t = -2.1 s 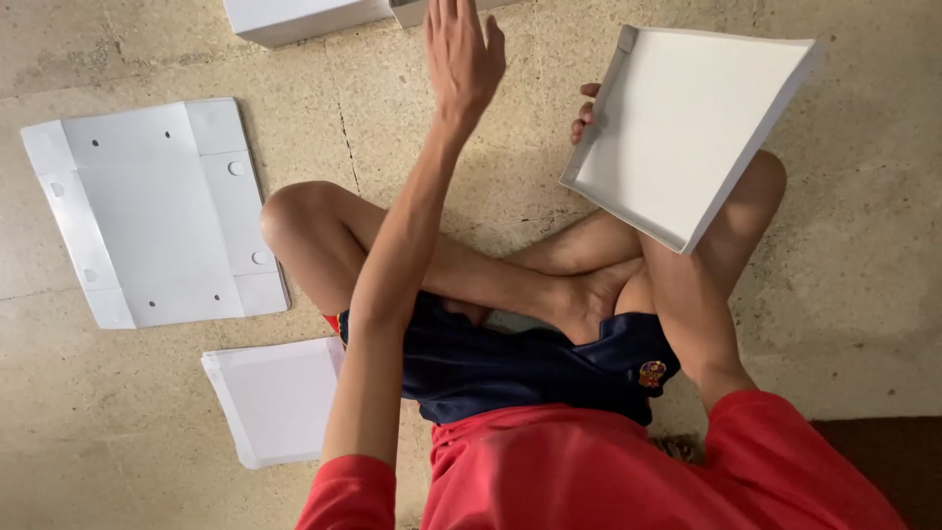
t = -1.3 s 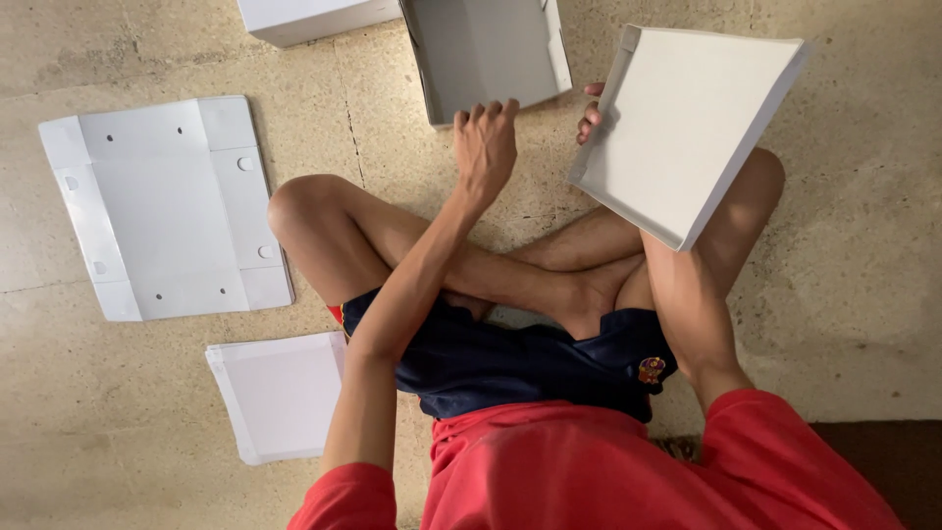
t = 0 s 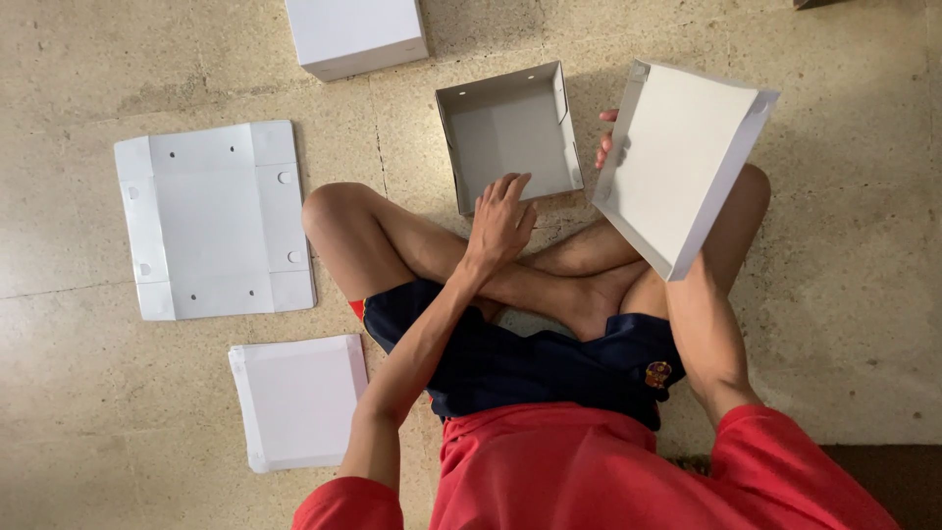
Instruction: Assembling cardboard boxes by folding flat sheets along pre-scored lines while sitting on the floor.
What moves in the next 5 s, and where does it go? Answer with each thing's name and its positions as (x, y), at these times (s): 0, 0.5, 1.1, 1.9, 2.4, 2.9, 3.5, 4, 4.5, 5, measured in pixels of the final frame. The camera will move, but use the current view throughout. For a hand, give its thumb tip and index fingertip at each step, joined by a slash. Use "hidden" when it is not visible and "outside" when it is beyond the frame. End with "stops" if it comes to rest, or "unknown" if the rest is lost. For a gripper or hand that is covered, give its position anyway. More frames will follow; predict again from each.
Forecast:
white cardboard box lid: (681, 162) (544, 224) (516, 151) (504, 126) (503, 124) (504, 125) (509, 128) stops
left hand: (531, 205)/(528, 177) (466, 232)/(463, 215) (452, 150)/(433, 140) (444, 133)/(432, 133) (462, 132)/(439, 115) (450, 140)/(445, 129) stops
right hand: (643, 127)/(592, 118) (602, 183)/(601, 182) (572, 127)/(578, 129) (566, 108)/(568, 113) (562, 117)/(564, 130) (570, 130)/(568, 132) (496, 105)/(526, 57) (464, 156)/(446, 126) (498, 132)/(507, 85) (474, 178)/(460, 149)

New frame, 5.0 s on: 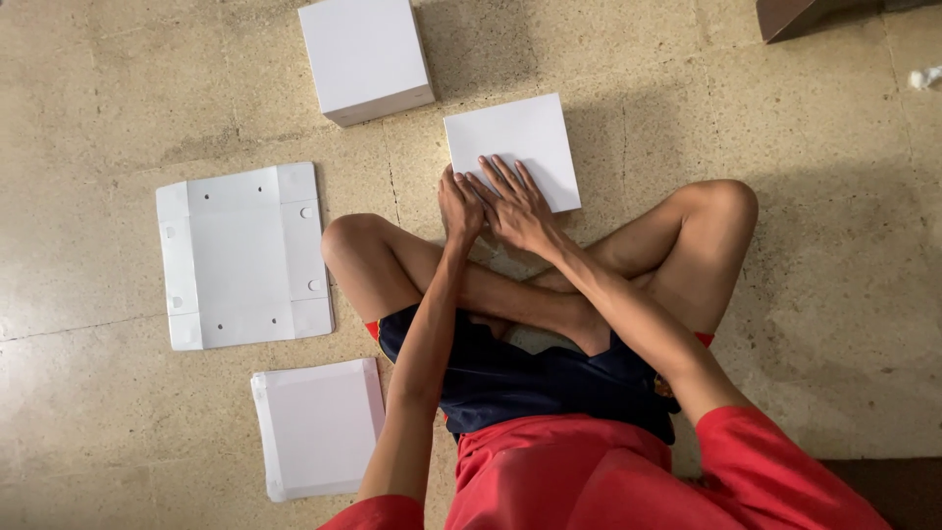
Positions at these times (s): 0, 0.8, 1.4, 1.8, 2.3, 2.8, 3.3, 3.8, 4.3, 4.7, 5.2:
white cardboard box lid: (512, 159) (508, 157) (511, 159) (511, 158) (509, 150) (505, 92) (487, 36) (471, 6) outside stops
folded cardboard box base: hidden hidden (514, 203) (513, 185) (512, 163) (511, 141) (498, 99) (483, 68) (479, 52) stops
left hand: (457, 174)/(456, 162) (457, 171)/(454, 159) (456, 172)/(453, 161) (456, 172)/(451, 159) (493, 188)/(489, 159) (461, 153)/(433, 135) (470, 154)/(437, 136) stops
right hand: (479, 202)/(466, 176) (475, 176)/(472, 143) (503, 203)/(496, 173) (499, 190)/(506, 155) (501, 195)/(500, 164) (499, 142)/(500, 108) (483, 93)/(485, 57) (471, 62)/(472, 27) (465, 45)/(467, 11) (463, 40)/(464, 8) (458, 40)/(463, 7)

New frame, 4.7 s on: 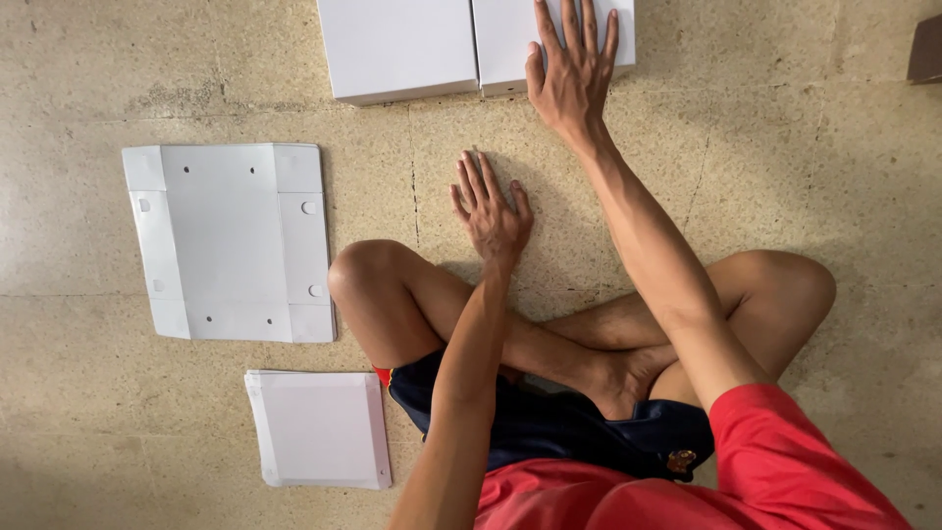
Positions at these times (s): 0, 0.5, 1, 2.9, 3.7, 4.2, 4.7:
white cardboard box lid: (553, 10) (553, 12) outside stops
folded cardboard box base: (555, 81) (556, 79) (537, 56) stops
left hand: (514, 183)/(477, 152) (513, 183)/(477, 152) (515, 181)/(480, 151) (523, 199)/(498, 176) (519, 179)/(483, 145) (509, 177)/(473, 145) (510, 177)/(473, 143)
right hand: (531, 41)/outside (525, 40)/outside (446, 100)/(449, 21) (355, 153)/(351, 107) unknown

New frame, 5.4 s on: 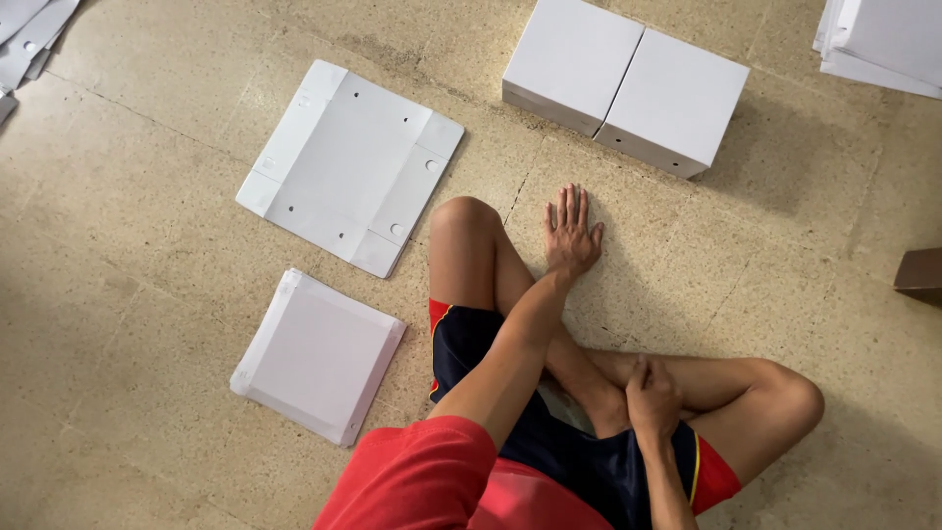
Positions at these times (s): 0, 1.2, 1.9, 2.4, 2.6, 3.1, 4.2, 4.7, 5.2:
flat scored cardboard sheet: (350, 168) (350, 168) (350, 168) (351, 163) (354, 165) (355, 163) (321, 172) (300, 207) (314, 177)
left hand: (602, 223)/(582, 189) (387, 237)/(358, 218) (389, 237)/(359, 218) (389, 236)/(358, 217) (388, 236)/(357, 217) (388, 236)/(359, 217) (392, 234)/(363, 215) (400, 235)/(371, 221) (401, 235)/(360, 221)
right hand: (643, 360)/(641, 373) (480, 159)/(474, 174) (401, 165)/(419, 122) (413, 157)/(429, 105) (415, 156)/(432, 113) (419, 127)/(428, 109) (370, 162)/(373, 154) (379, 220)/(350, 219) (427, 181)/(396, 164)

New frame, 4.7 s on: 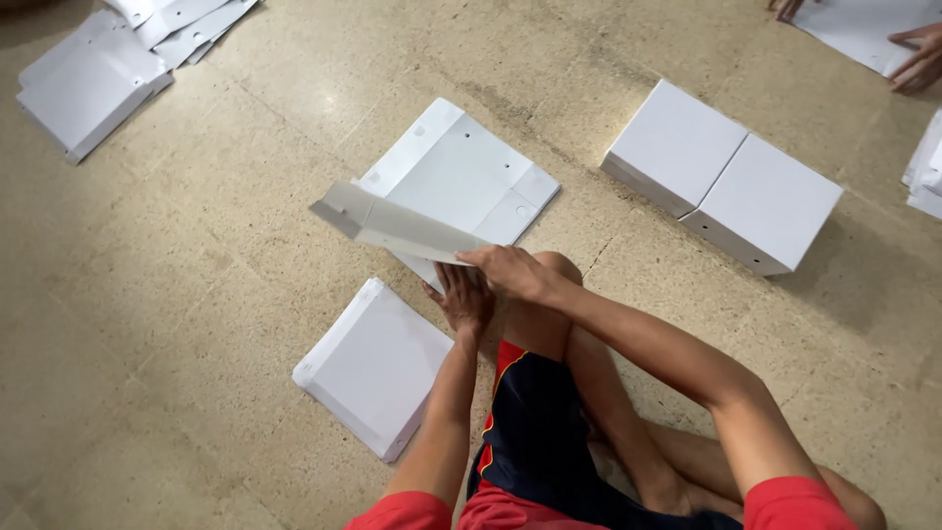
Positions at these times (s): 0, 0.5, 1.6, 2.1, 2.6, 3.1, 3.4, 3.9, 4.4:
flat scored cardboard sheet: (405, 231) (436, 211) (713, 300) (699, 318) (695, 307) (704, 310) (716, 319) (701, 309) (701, 308)
left hand: (483, 274)/(459, 256) (486, 275)/(452, 255) (490, 276)/(464, 259) (615, 293)/(611, 276) (605, 310)/(598, 299) (623, 312)/(621, 296) (655, 357)/(658, 338) (636, 366)/(640, 353) (679, 364)/(680, 352)
right hand: (485, 262)/(456, 255) (547, 240)/(522, 218) (748, 396)/(737, 373) (716, 413)/(698, 391) (714, 402)/(699, 377) (683, 410)/(706, 375) (688, 405)/(708, 375) (688, 407)/(703, 378) (735, 399)/(745, 388)

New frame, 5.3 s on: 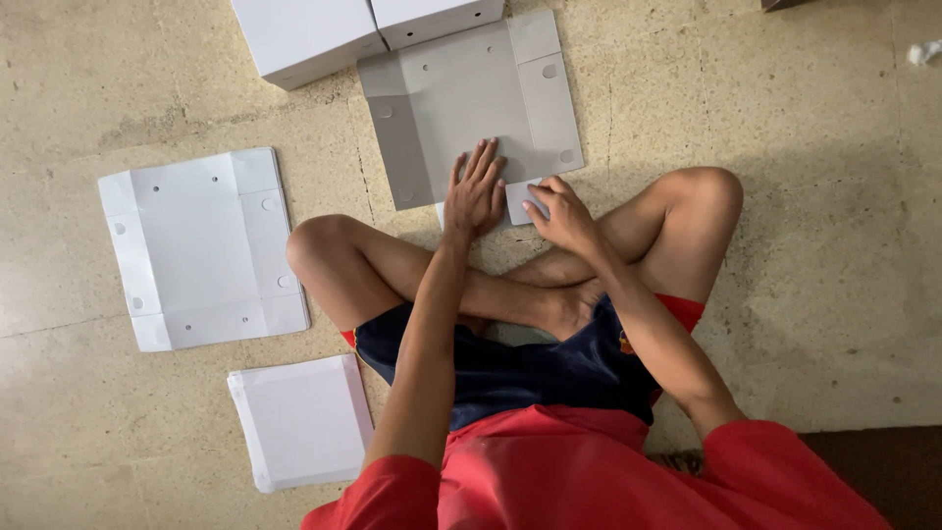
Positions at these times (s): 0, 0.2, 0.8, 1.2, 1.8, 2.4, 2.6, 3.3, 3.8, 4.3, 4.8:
flat scored cardboard sheet: (469, 118) (470, 119) (470, 120) (467, 119) (466, 117) (458, 119) (457, 119) (455, 117) (449, 115) stops
left hand: (505, 182)/(504, 160) (520, 192)/(506, 155) (522, 191)/(510, 149) (522, 194)/(508, 149) (520, 192)/(508, 148) (518, 191)/(503, 143) (516, 193)/(510, 145) (517, 188)/(506, 144) (511, 190)/(505, 142) stops
right hand: (527, 203)/(528, 188) (523, 217)/(526, 192) (515, 229)/(523, 183) (515, 238)/(526, 200) (541, 192)/(546, 181) (519, 183)/(520, 166) (496, 206)/(509, 177) (487, 109)/(499, 78) (501, 186)/(514, 158) (495, 130)/(501, 101) (508, 162)/(510, 130)

